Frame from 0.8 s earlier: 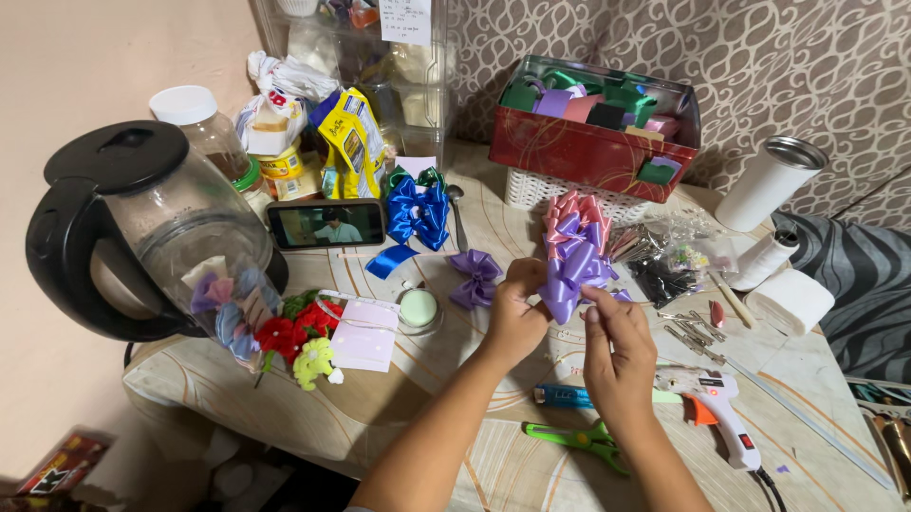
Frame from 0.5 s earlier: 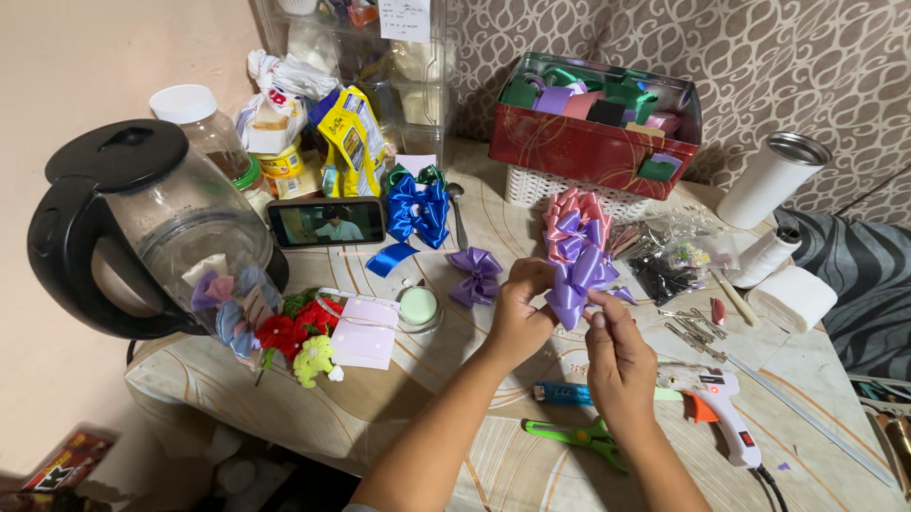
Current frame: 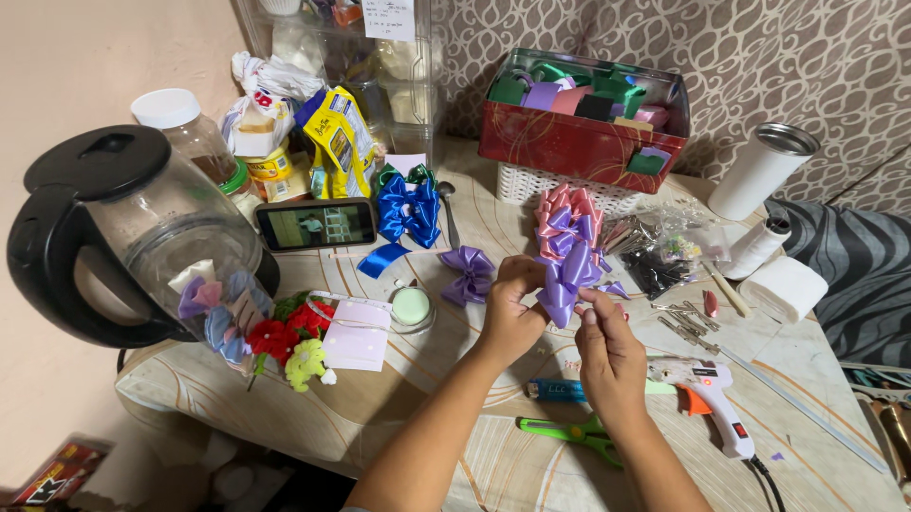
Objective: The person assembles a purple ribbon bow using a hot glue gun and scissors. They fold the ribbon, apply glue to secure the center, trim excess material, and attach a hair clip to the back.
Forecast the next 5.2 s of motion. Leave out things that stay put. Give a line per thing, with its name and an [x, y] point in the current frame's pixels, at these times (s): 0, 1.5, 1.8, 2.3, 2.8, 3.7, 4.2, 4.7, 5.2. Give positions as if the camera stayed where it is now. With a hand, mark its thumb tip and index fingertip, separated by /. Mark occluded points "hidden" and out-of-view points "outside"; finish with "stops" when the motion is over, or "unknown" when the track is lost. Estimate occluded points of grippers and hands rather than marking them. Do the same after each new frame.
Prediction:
light purple satin ribbon bow: [564, 286] [562, 289] [563, 289] [564, 291] [565, 292] [569, 297] stops
left hand: [561, 300]/[561, 285] [557, 300]/[558, 282] [557, 301]/[558, 283] [560, 301]/[559, 284] [559, 300]/[562, 281] [570, 317]/[566, 294] stops
right hand: [585, 319]/[578, 296] [582, 320]/[575, 294] [584, 319]/[576, 294] [584, 320]/[576, 295] [585, 323]/[581, 296] [614, 312]/[605, 294] [603, 322]/[594, 297] [602, 315]/[602, 302] [595, 318]/[597, 302]

